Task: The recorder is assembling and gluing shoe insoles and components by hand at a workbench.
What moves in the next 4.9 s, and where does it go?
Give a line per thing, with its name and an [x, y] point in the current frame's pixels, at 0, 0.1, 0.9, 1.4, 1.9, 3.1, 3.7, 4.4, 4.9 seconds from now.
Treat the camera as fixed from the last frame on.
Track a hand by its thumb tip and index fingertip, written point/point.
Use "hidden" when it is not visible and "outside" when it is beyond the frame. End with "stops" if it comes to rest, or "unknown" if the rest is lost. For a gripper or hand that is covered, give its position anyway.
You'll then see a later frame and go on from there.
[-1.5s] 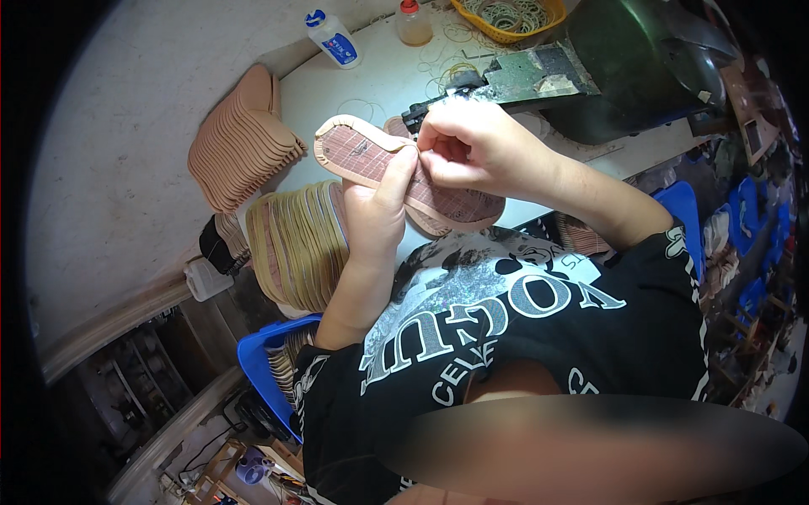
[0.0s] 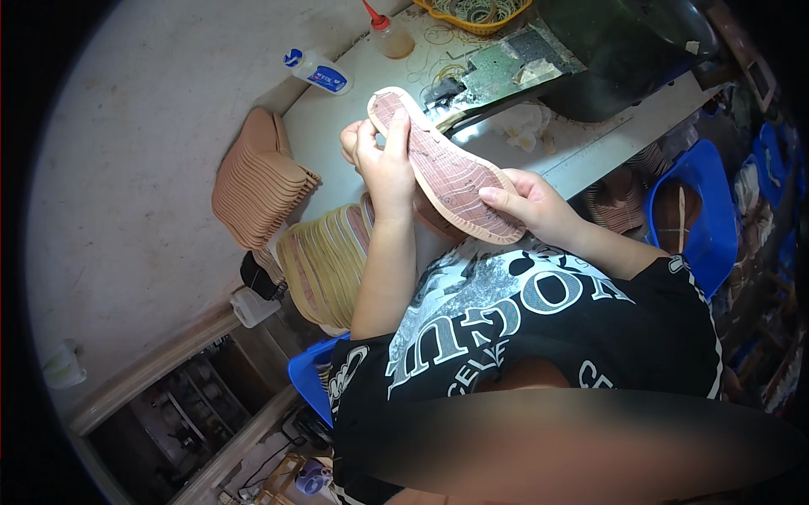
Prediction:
pink insole with tan folded edge: [442, 170] [449, 165] [389, 227] [361, 216] [369, 248] [340, 249] [347, 253] [360, 247] [359, 245]
white glue bottle with blue cap: [319, 72] [319, 72] [319, 72] [319, 72] [319, 72] [303, 84] [273, 166] [336, 159] [322, 155]
left hand: [402, 117]/[391, 119] [411, 107]/[398, 110] [363, 192]/[380, 157] [378, 212]/[346, 172] [347, 224]/[339, 186] [309, 232]/[295, 205] [290, 245]/[293, 204] [297, 232]/[301, 193] [297, 234]/[303, 195]
right hand: [484, 194]/[465, 192] [489, 186]/[468, 185] [439, 194]/[438, 163] [396, 190]/[379, 176] [328, 199]/[319, 187] [295, 86]/[292, 54] [223, 166]/[262, 160] [324, 194]/[333, 155] [305, 188]/[303, 150]

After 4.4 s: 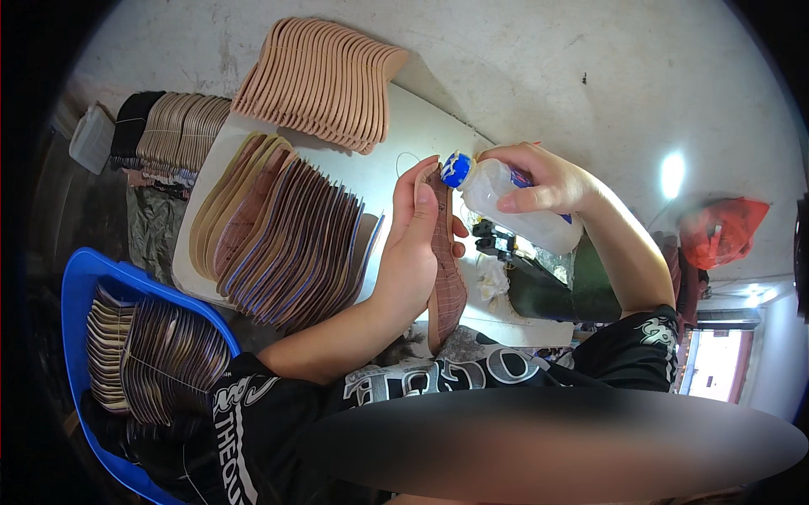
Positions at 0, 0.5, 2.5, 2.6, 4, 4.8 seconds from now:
pink insole with tan folded edge: [442, 259] [436, 256] [405, 335] [414, 339] [474, 358] [466, 357]
white glue bottle with blue cap: [512, 202] [498, 184] [459, 119] [459, 119] [459, 119] hidden
left hand: [420, 183]/[437, 166] [408, 182]/[428, 165] [444, 243]/[471, 267] [457, 251]/[480, 272] [488, 332]/[463, 344] [478, 327]/[464, 343]
right hand: [501, 210]/[485, 187] [498, 189]/[472, 152] [488, 337]/[471, 339] [488, 338]/[471, 339] [493, 343]/[481, 342] [484, 337]/[482, 339]

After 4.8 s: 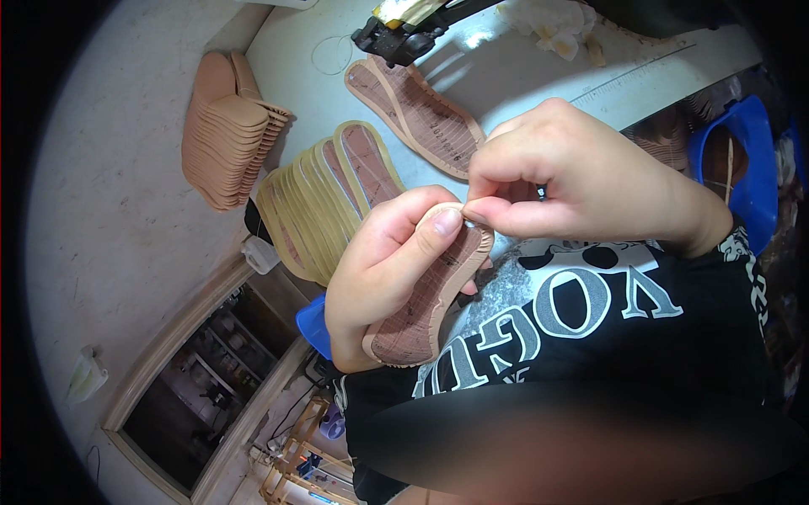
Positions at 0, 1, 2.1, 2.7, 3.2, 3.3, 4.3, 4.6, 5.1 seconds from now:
pink insole with tan folded edge: [436, 288] [427, 289] [424, 292] [435, 305] [431, 300] [431, 298] [419, 296] stops
left hand: [455, 211]/[480, 229] [447, 223]/[458, 244] [435, 222]/[460, 244] [443, 233]/[471, 246] [435, 224]/[468, 245] [433, 220]/[466, 241] [434, 214]/[459, 237] [423, 218]/[457, 238] [422, 199]/[470, 225]
right hand: [487, 215]/[501, 208] [481, 224]/[487, 230] [477, 233]/[487, 236] [477, 234]/[492, 240] [488, 237]/[483, 238] [486, 236]/[479, 236] [469, 218]/[484, 222] [464, 223]/[485, 230] [475, 217]/[491, 221]

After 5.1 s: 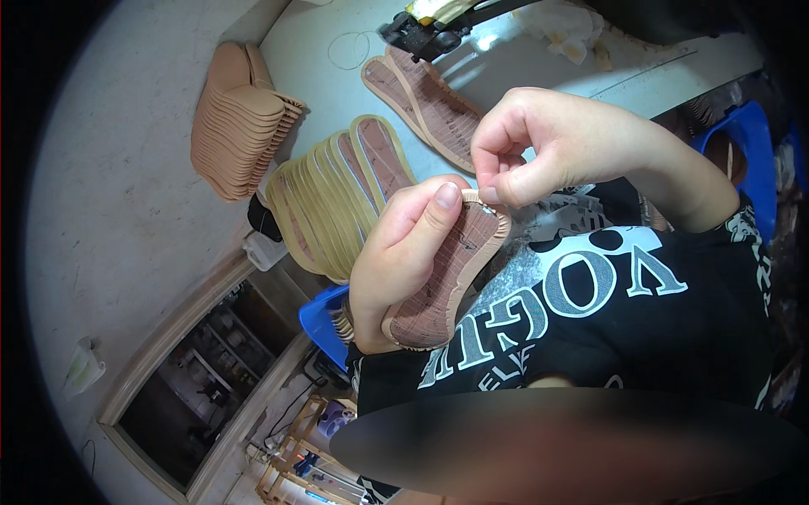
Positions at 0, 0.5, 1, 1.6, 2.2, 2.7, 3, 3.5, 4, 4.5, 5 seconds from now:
pink insole with tan folded edge: [449, 271] [415, 237] [321, 317] [426, 146] [387, 170] stops
pink insole with yellowish border: [383, 162] [383, 162] [383, 162] [388, 148] [407, 129] [466, 133] [436, 92] [420, 41] [414, 37] [387, 62] [363, 91]
left hand: [448, 181]/[489, 209] [423, 224]/[444, 199] [356, 221]/[389, 233] [400, 161]/[365, 158] [390, 158]/[387, 126] [449, 137]/[450, 104] [415, 74]/[394, 60] [373, 0]/[359, 6] outside/[373, 11] [379, 63]/[368, 30] [352, 67]/[344, 62]
right hand: [497, 199]/[510, 204] [486, 148]/[496, 157] [474, 213]/[487, 221] [476, 147]/[479, 146] [465, 175]/[445, 151] [506, 150]/[465, 167] [462, 98]/[478, 120] [471, 87]/[442, 83] [453, 101]/[428, 103] [402, 81]/[379, 89] [391, 82]/[371, 111]

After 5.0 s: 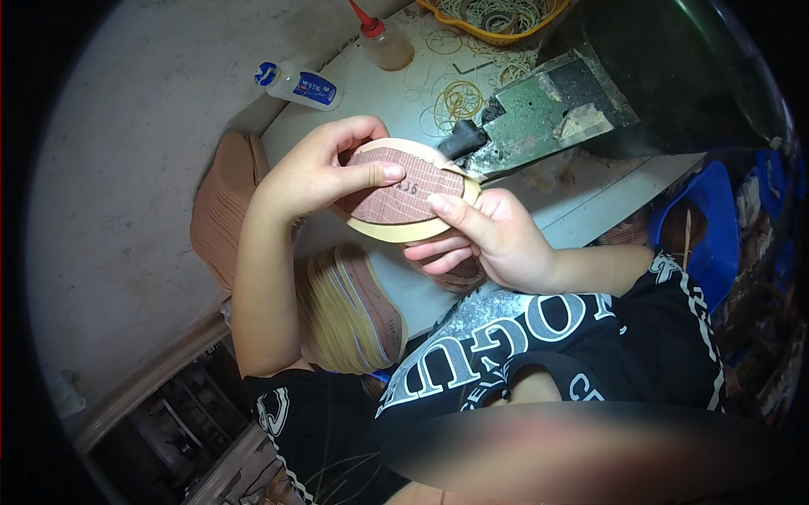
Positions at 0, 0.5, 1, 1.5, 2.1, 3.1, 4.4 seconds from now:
pink insole with yellowish border: [394, 189] [393, 238] [471, 219] [450, 199] [422, 157] [435, 189] [493, 240]
left hand: [402, 175]/[387, 164] [413, 178]/[399, 189] [444, 176]/[434, 208] [404, 159]/[397, 190] [366, 110]/[343, 119] [431, 170]/[414, 177] [440, 172]/[422, 221]
right hand: [439, 200]/[410, 215] [445, 180]/[429, 204] [461, 193]/[448, 194] [498, 277]/[492, 275] [459, 211]/[447, 232] [467, 180]/[441, 208] [474, 200]/[464, 221]

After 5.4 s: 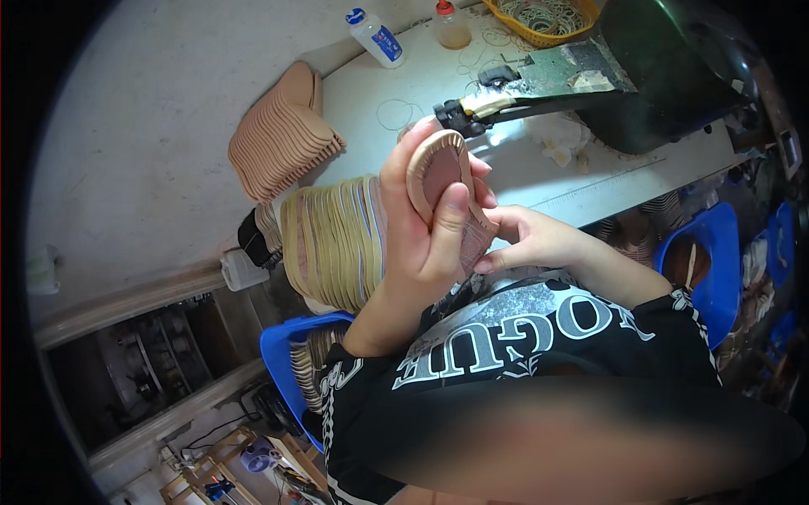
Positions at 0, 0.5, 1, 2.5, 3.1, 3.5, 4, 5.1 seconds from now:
pink insole with yellowish border: [458, 208] [486, 237] [477, 232] [459, 163] hidden hidden hidden hidden
pink insole with yellowish border: [397, 237] [397, 237] [397, 237] [392, 214] [432, 167] [468, 153] [437, 126] [456, 106]
left hand: [463, 187]/[418, 118] [476, 286]/[454, 168] [457, 265]/[441, 179] [409, 237]/[384, 204] [415, 176]/[408, 161] [473, 158]/[474, 140] [433, 82]/[426, 81] [444, 42]/[418, 33]
right hand: [482, 272]/[457, 242] [497, 257]/[454, 221] [494, 250]/[451, 230] [486, 231]/[477, 223] [464, 200]/[448, 172] [486, 178]/[471, 183] [475, 172]/[463, 174] [471, 128]/[451, 134]

